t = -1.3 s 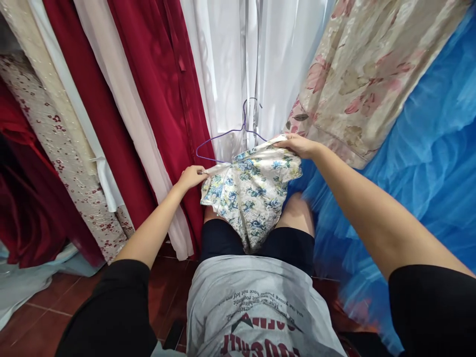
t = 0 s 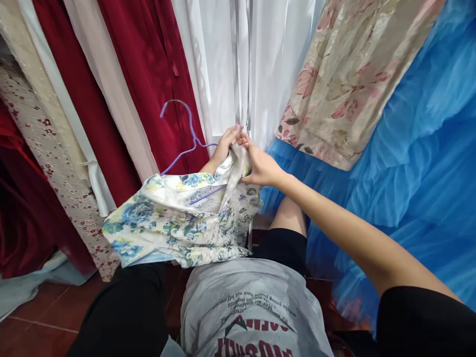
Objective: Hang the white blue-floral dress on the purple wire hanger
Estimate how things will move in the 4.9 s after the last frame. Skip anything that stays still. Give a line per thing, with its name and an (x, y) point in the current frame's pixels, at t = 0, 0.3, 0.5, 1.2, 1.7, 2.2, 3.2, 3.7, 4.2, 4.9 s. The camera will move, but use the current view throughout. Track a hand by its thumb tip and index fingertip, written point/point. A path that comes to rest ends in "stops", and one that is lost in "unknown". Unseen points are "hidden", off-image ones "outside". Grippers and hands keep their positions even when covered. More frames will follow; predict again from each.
white blue-floral dress: (195, 218) (243, 182) (243, 184) (247, 190) (252, 187) (248, 186) (246, 184) (258, 193) (256, 216) (285, 235)
purple wire hanger: (195, 151) (268, 121) (248, 123) (250, 135) stops
left hand: (233, 125)/(239, 131) (203, 145)/(220, 150) (224, 171)/(225, 170) (237, 206)/(223, 193) (253, 210)/(253, 213) (259, 222)/(261, 222) (198, 137)/(199, 141) (222, 186)/(223, 189) (258, 185)/(260, 185) (251, 244)/(241, 242)
right hand: (239, 182)/(238, 144) (281, 161)/(291, 145) (279, 158)/(285, 139) (249, 202)/(252, 202) (257, 199)/(256, 198) (263, 146)/(255, 137) (260, 184)/(261, 180) (279, 195)/(284, 186) (267, 188)/(254, 199) (304, 217)/(293, 212)

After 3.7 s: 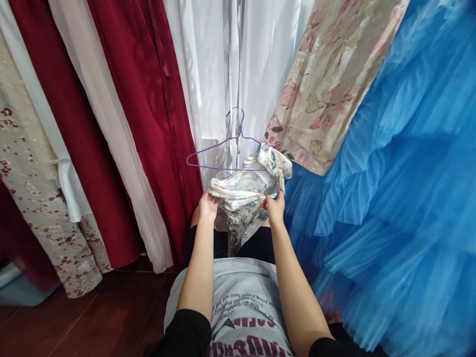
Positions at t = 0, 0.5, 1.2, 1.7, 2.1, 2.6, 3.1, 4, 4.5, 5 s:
white blue-floral dress: (245, 196) (244, 218) (271, 235) (234, 196) (232, 202) (240, 189) (239, 194) hidden hidden (228, 198)
purple wire hanger: (239, 142) (239, 142) (239, 142) (239, 142) (242, 142) (239, 139) (239, 139) hidden hidden (228, 143)
left hand: (211, 189)/(211, 192) (247, 188)/(248, 188) (239, 245)/(229, 245) (201, 179)/(196, 177) (217, 156)/(216, 157) (205, 149)/(199, 145) (203, 156)/(201, 161) unknown
right hand: (265, 198)/(270, 189) (255, 191)/(242, 202) (288, 217)/(278, 213) (257, 170)/(258, 171) (255, 177)/(256, 172) (280, 162)/(277, 162) (278, 150)/(264, 160) (284, 305)/(246, 257) (245, 260)/(235, 258) (233, 217)/(234, 212)

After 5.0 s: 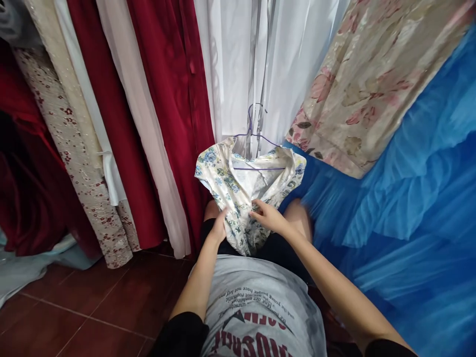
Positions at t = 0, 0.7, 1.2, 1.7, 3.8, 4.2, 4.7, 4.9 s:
white blue-floral dress: (245, 193) (252, 189) (250, 184) (255, 191) (275, 209) (252, 197) (249, 186) (250, 187)
right hand: (250, 213)/(251, 208) (255, 219)/(254, 220) (262, 161)/(254, 156) (261, 147)/(258, 140) (310, 172)/(308, 173) (272, 152)/(273, 149) (277, 150)/(275, 149) (275, 151)/(273, 149)

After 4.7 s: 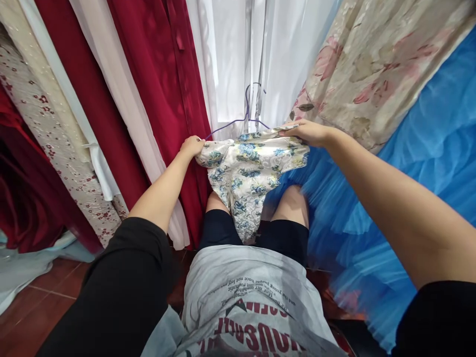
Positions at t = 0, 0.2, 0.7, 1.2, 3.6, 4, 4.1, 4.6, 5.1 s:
white blue-floral dress: (248, 177) (249, 178) (247, 176) (251, 179) (253, 176) (235, 184) (194, 202) (257, 175) (250, 178)
purple wire hanger: (247, 121) (247, 121) (249, 119) (249, 119) (248, 112) (199, 124) (188, 135) (290, 101) (265, 110)
left hand: (205, 143)/(202, 145) (208, 145)/(206, 145) (207, 125)/(206, 126) unknown
right hand: (276, 137)/(275, 135) (275, 137)/(273, 136) (275, 137)/(274, 134) (282, 133)/(281, 135) (278, 120)/(279, 119) (236, 132)/(238, 136) (240, 137)/(240, 130) (307, 133)/(308, 142) (286, 131)/(302, 141)

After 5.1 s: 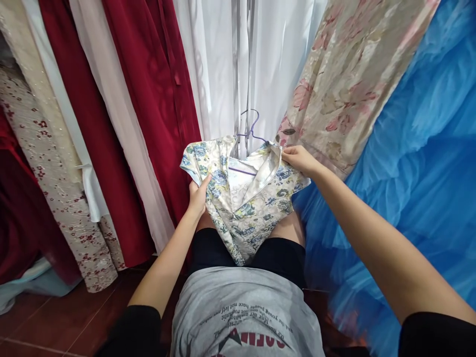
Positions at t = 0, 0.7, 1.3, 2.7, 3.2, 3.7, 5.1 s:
white blue-floral dress: (242, 196) (239, 200) (245, 195) (247, 192) (252, 205) (248, 229) (237, 206)
left hand: (211, 174)/(209, 170) (211, 198)/(207, 192) (245, 232)/(244, 229) (218, 130)/(219, 139) (216, 193)/(217, 196) (256, 193)/(259, 194) (215, 157)/(217, 157)
right hand: (272, 154)/(286, 162) (262, 191)/(259, 189) (245, 227)/(247, 228) (247, 176)/(255, 179) (269, 201)/(274, 190) (260, 200)/(252, 219) (268, 181)/(262, 179)

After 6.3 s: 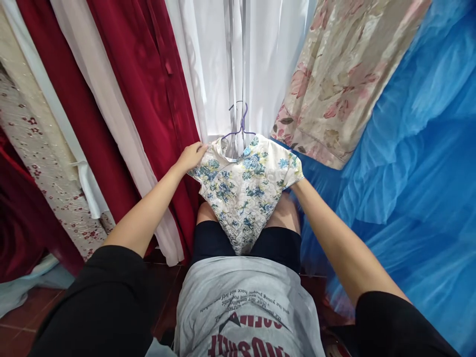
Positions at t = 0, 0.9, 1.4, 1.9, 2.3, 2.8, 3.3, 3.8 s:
white blue-floral dress: (243, 188) (236, 182) (231, 177) (225, 188) (229, 190) (231, 188) (234, 187) (236, 190)
purple wire hanger: (242, 134) (236, 127) (230, 121) (231, 136) stops

